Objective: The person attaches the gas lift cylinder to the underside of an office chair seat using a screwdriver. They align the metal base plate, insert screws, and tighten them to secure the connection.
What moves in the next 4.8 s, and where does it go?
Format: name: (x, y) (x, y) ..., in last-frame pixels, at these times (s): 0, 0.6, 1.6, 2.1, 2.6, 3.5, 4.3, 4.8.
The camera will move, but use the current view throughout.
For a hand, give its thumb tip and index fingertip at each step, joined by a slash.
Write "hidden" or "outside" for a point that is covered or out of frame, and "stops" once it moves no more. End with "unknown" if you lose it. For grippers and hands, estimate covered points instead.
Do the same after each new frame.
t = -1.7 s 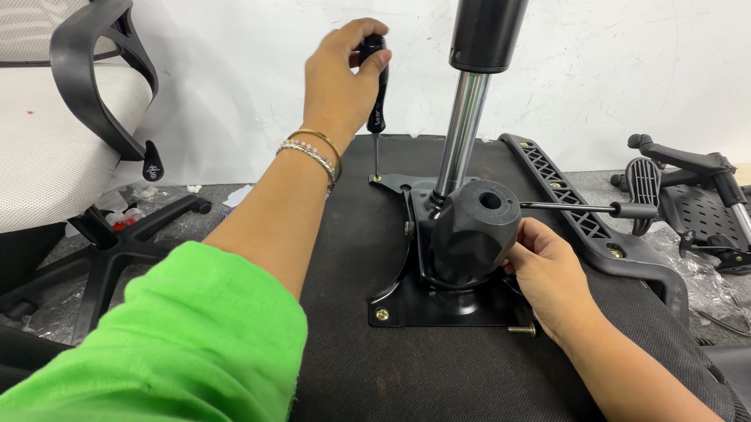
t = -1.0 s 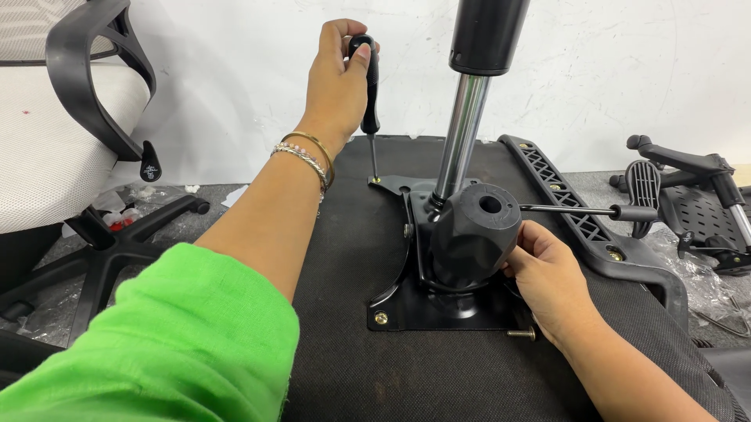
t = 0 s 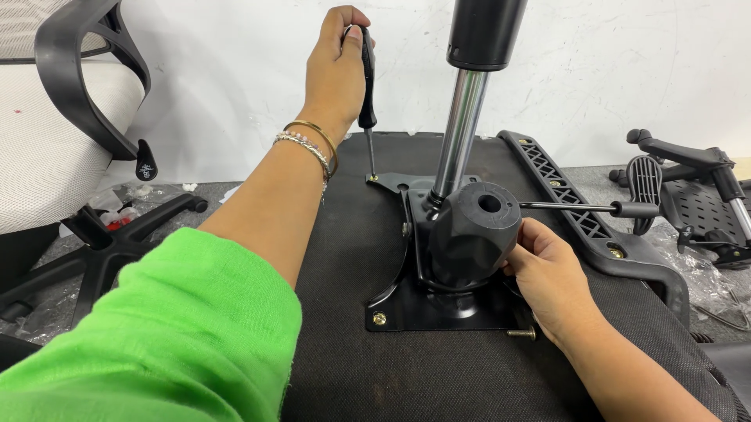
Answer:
left hand: (357, 29)/(369, 28) (362, 21)/(359, 35) (359, 14)/(371, 33) (348, 5)/(366, 35) outside/(363, 37) (381, 11)/(377, 42) (357, 19)/(351, 42) (383, 24)/(382, 47)
right hand: (492, 236)/(486, 235) (493, 236)/(486, 234) (493, 236)/(485, 232) (493, 234)/(486, 226) (493, 243)/(487, 227) (539, 221)/(514, 216) (556, 216)/(526, 210) (558, 212)/(522, 207)

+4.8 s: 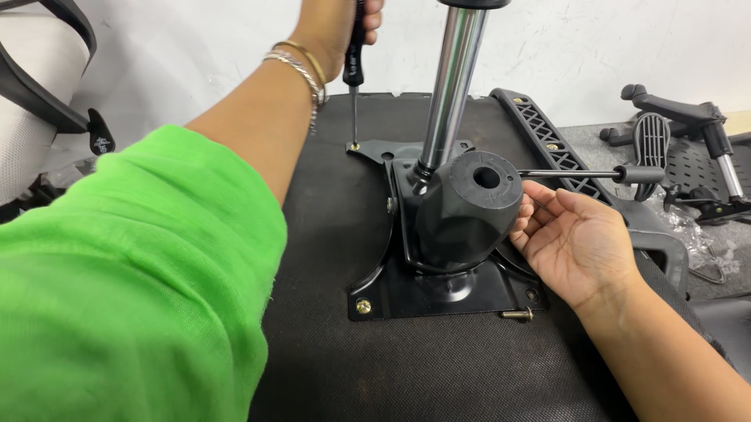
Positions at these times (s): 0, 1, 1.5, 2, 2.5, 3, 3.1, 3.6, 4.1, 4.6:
left hand: outside/(365, 4) outside/(341, 2) outside/(340, 5) outside/(341, 3) outside/(371, 21) outside/(377, 4) outside/(371, 3) outside outside outside
right hand: (563, 189)/(524, 185) (554, 189)/(523, 186) (555, 189)/(524, 187) (554, 189)/(522, 188) (547, 185)/(523, 185) (551, 183)/(525, 184) (549, 183)/(524, 185) (553, 187)/(521, 186) (504, 205)/(493, 195) (506, 206)/(493, 198)

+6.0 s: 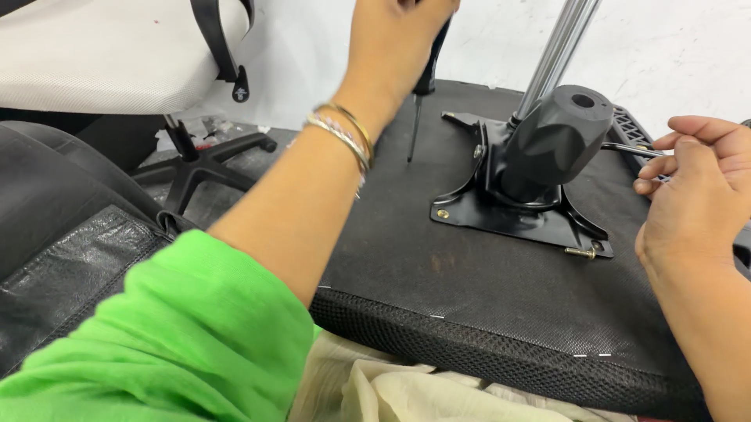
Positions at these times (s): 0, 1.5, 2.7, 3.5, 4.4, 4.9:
black-handled screwdriver: (426, 77) (429, 198) (435, 198) (447, 203) (470, 149) (470, 152)
brass screw: (580, 252) (610, 245) (589, 247) (639, 154) (560, 144) (531, 141)
left hand: outside (418, 101)/(425, 129) (427, 101)/(429, 132) (451, 126)/(442, 138) (515, 97)/(540, 95) (512, 100)/(531, 99)
right hand: (687, 139)/(683, 125) (610, 235)/(609, 227) (592, 242)/(600, 230) (657, 145)/(661, 135) (555, 142)/(554, 138) (542, 145)/(543, 142)

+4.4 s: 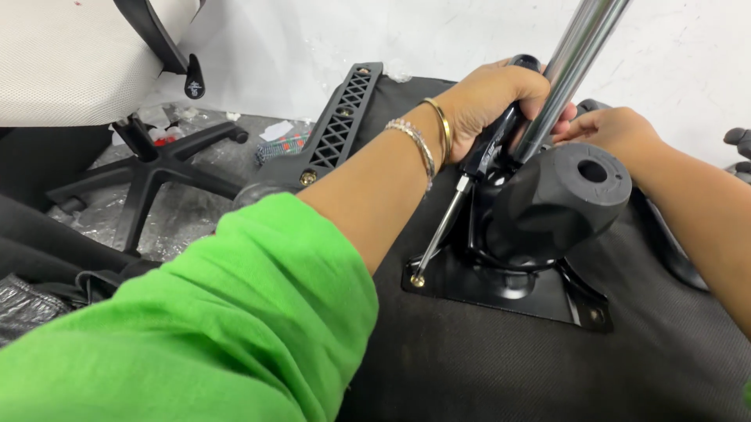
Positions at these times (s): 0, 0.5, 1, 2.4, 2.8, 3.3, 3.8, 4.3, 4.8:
black-handled screwdriver: (472, 170) (472, 177) (472, 178) (443, 272) (472, 283) outside (604, 266) (536, 280) (559, 303)
brass screw: (576, 162) (542, 154) hidden (465, 232) hidden hidden hidden hidden hidden
left hand: (534, 111)/(564, 109) (530, 116)/(554, 114) (531, 115)/(556, 115) (431, 165)/(458, 177) (428, 157)/(424, 156) (407, 188)/(427, 168) (425, 192)/(433, 191) (418, 205)/(426, 205) (465, 297)/(454, 266)
right hand: (566, 148)/(564, 141) (552, 154)/(553, 148) (538, 159)/(551, 151) (469, 251)/(446, 215) (450, 261)/(452, 195) outside (726, 262)/(691, 258) (602, 316)/(611, 285) (613, 328)/(622, 292)

